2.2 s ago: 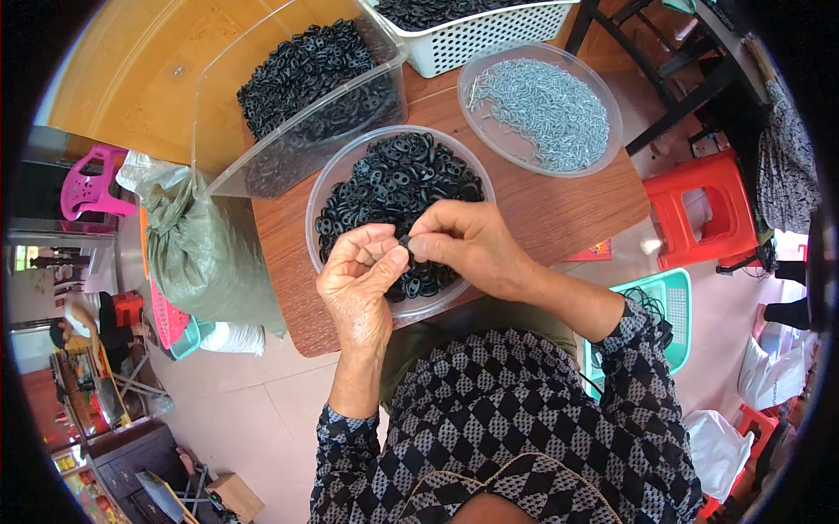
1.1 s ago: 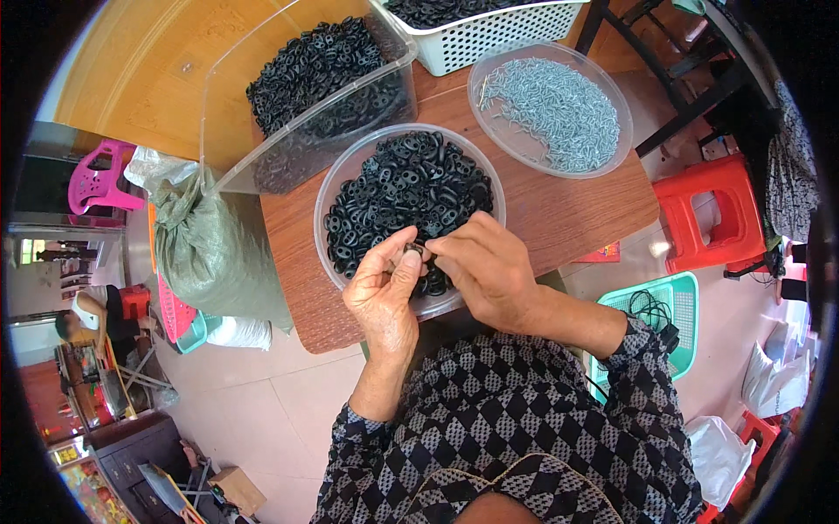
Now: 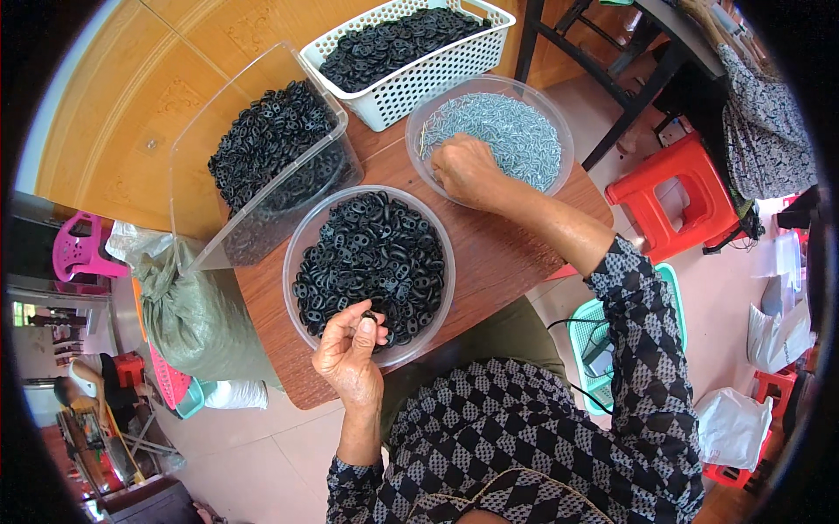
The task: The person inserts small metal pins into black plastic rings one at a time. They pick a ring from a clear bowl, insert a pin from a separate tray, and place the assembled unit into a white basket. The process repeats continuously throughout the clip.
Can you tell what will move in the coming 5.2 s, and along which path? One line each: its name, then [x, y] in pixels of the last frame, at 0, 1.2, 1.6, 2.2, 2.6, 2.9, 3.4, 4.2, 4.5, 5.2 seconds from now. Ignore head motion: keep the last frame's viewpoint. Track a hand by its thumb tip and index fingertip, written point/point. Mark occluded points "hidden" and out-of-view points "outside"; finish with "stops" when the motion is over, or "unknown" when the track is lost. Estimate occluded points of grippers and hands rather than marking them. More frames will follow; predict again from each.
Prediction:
black plastic ring: [370, 317] hidden hidden [380, 317] [380, 319] [381, 319] [386, 322] [378, 326] [371, 332] [370, 326]
small metal pin: hidden hidden hidden [387, 317] [386, 318] [386, 317] [382, 319] [377, 322] [369, 329] hidden
left hand: [370, 317]/[364, 304] [399, 321]/[397, 310] [386, 319]/[385, 313] [379, 320]/[372, 305] [380, 322]/[373, 307] [380, 323]/[374, 308] [385, 324]/[381, 311] [376, 327]/[374, 313] [371, 332]/[365, 319] [369, 331]/[363, 317]
right hand: [443, 169]/[446, 169] [414, 312]/[417, 312] [402, 317]/[404, 315] [399, 313]/[402, 314] [398, 315]/[401, 316] [397, 317]/[396, 318] [398, 319]/[404, 319] [386, 322]/[398, 319] [379, 331]/[392, 328] [385, 323]/[390, 322]

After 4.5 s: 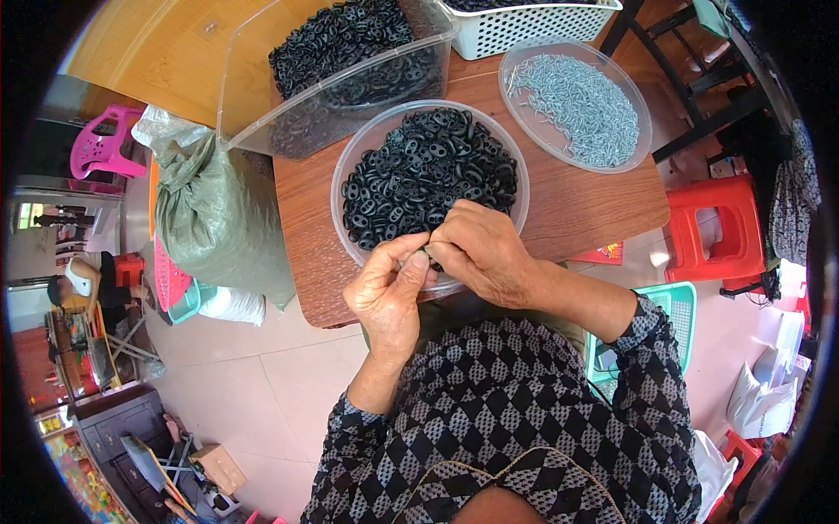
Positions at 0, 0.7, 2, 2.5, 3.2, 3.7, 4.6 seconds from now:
black plastic ring: [425, 252] [424, 245] [383, 257] [387, 248] [403, 227] [389, 220] hidden
black plastic ring: hidden hidden hidden hidden [418, 221] [404, 232] [391, 255]
small metal pin: [425, 246] hidden [388, 253] [393, 242] hidden hidden hidden
left hand: [424, 252]/[422, 236] [421, 250]/[419, 233] [382, 257]/[376, 245] [387, 247]/[381, 233] [391, 226]/[392, 223] [384, 224]/[377, 220] [363, 203]/[355, 197]
right hand: [435, 251]/[451, 252] [443, 244]/[449, 244] [434, 235]/[433, 228] [432, 231]/[423, 214] [426, 214]/[413, 196] [414, 230]/[404, 219] [402, 255]/[398, 244]

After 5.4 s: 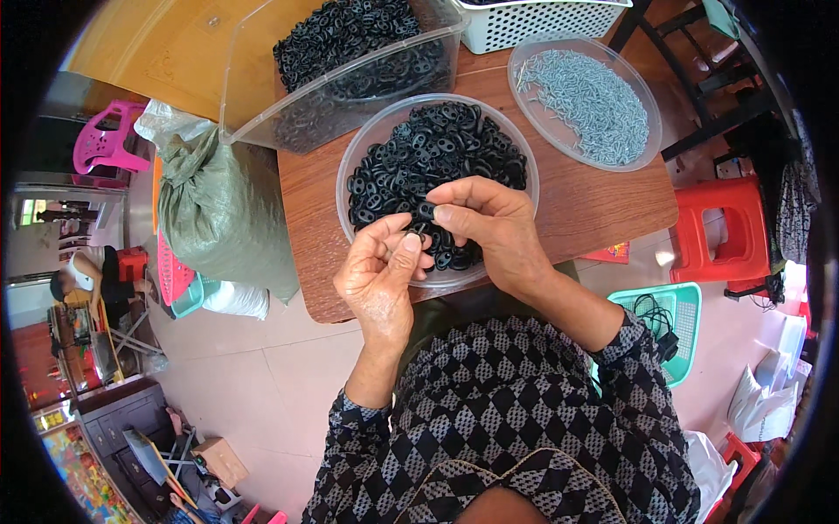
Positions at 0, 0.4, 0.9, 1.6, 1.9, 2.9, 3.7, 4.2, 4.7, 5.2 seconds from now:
black plastic ring: [416, 232] [417, 227] [416, 228] [418, 229] [420, 226] [430, 231] [435, 227] [436, 233] [462, 202] hidden
black plastic ring: [426, 211] [423, 212] [417, 221] [420, 223] [422, 219] [431, 227] [436, 223] [437, 230] [462, 201] hidden
left hand: [411, 233]/[403, 215] [414, 231]/[403, 213] [413, 233]/[403, 212] [417, 234]/[405, 212] [418, 230]/[404, 207] [418, 230]/[416, 211] [429, 236]/[417, 207] [430, 241]/[419, 219] [438, 226]/[433, 184] unknown
right hand: [440, 211]/[433, 198] [437, 212]/[430, 201] [433, 224]/[425, 211] [441, 233]/[432, 216] [437, 239]/[435, 211] [441, 244]/[442, 220] [443, 242]/[450, 214] [442, 251]/[447, 222] [474, 206]/[476, 191] outside

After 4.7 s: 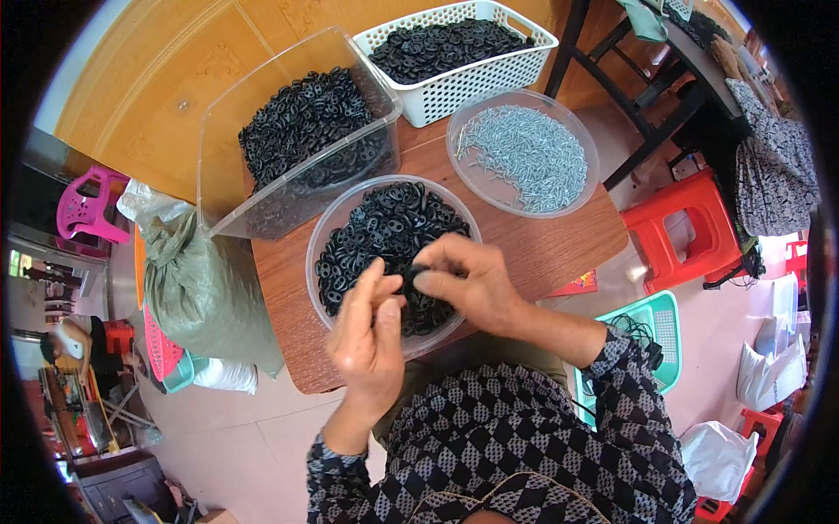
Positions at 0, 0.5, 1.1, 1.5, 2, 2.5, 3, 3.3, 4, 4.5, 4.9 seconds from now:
left hand: [394, 301]/[386, 266] outside [548, 522]/[523, 511] [659, 519]/[653, 500] [613, 496]/[604, 464] outside [303, 444]/[294, 428] [329, 332]/[318, 314] [419, 306]/[419, 294] [471, 292]/[475, 299] [460, 292]/[471, 296]
right hand: [427, 277]/[427, 263] [460, 52]/[462, 42] [493, 102]/[492, 93] [483, 149]/[482, 146] [503, 167]/[497, 160] [490, 171]/[482, 168] [471, 177]/[466, 176] [478, 170]/[481, 172] [484, 194]/[486, 191] [485, 294]/[486, 292] [483, 298]/[477, 293]

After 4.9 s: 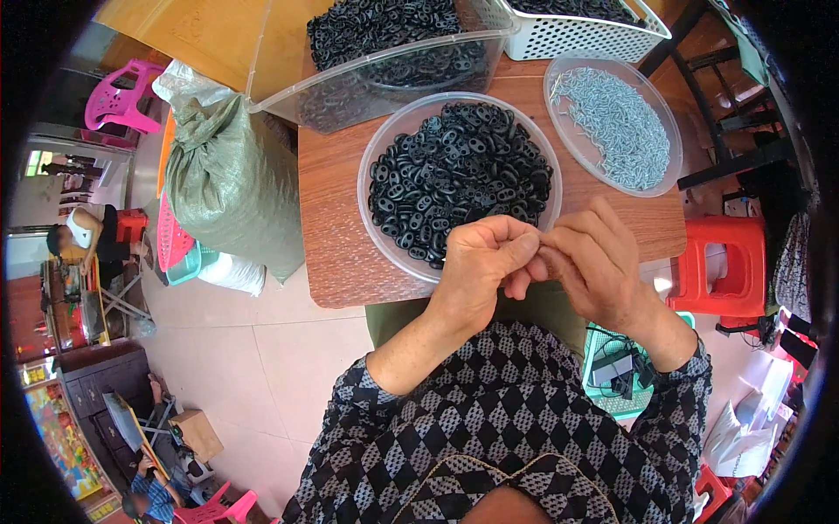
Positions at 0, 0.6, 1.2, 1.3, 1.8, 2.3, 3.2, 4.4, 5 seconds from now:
black plastic ring: hidden hidden [444, 213] [448, 216] [472, 223] [472, 220] [462, 222] [463, 229] [449, 225]
small metal pin: [540, 244] [535, 243] [528, 241] [518, 241] [482, 224] [479, 222] [474, 220] [468, 227] [429, 221]
left hand: [533, 236]/[541, 244] [442, 219]/[439, 200] [446, 220]/[442, 204] [453, 223]/[448, 210] [470, 219]/[470, 211] [472, 221]/[474, 214] [464, 223]/[463, 209] [465, 232]/[467, 225] [451, 226]/[453, 219]
right hand: [556, 250]/[557, 242] [547, 247]/[552, 243] [538, 245]/[545, 243] [528, 245]/[537, 242] [496, 228]/[498, 229] [487, 220]/[489, 222] [489, 221]/[488, 222] [479, 231]/[485, 234] [464, 231]/[470, 233]

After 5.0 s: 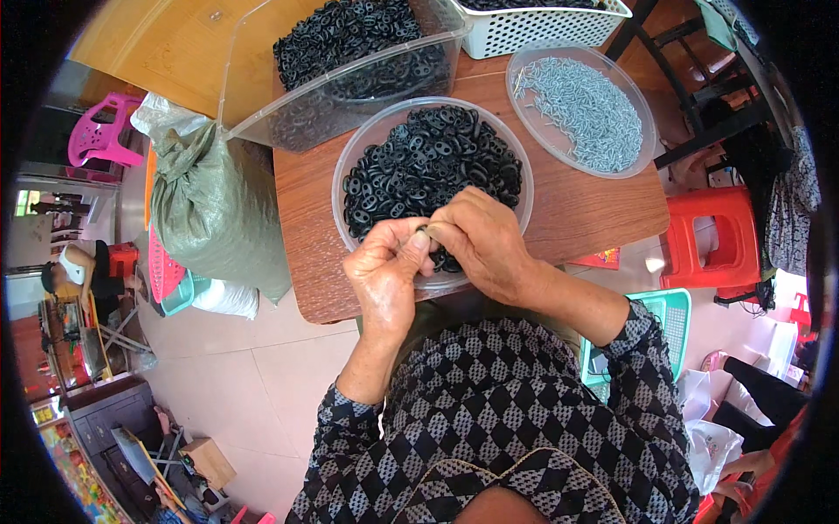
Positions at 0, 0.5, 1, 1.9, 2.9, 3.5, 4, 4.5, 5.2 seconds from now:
black plastic ring: [422, 231] [366, 233] [367, 234] [384, 218] [398, 221] [400, 223] [417, 225] [412, 227] [420, 228]
small metal pin: [402, 229] [373, 228] [375, 229] [392, 213] [406, 217] [408, 219] [425, 221] [418, 222] hidden
left hand: [423, 231]/[426, 224] [361, 234]/[362, 224] [362, 234]/[365, 224] [379, 218]/[383, 210] [393, 221]/[397, 214] [394, 223]/[399, 219] [409, 225]/[415, 217] [407, 229]/[410, 220] [416, 232]/[411, 218]
right hand: [436, 235]/[442, 236] [460, 222]/[452, 217] [430, 231]/[431, 229] [429, 207]/[426, 211] [438, 218]/[424, 200] [437, 230]/[426, 216] [436, 213]/[426, 213] [441, 210]/[431, 204] [440, 207]/[432, 199]

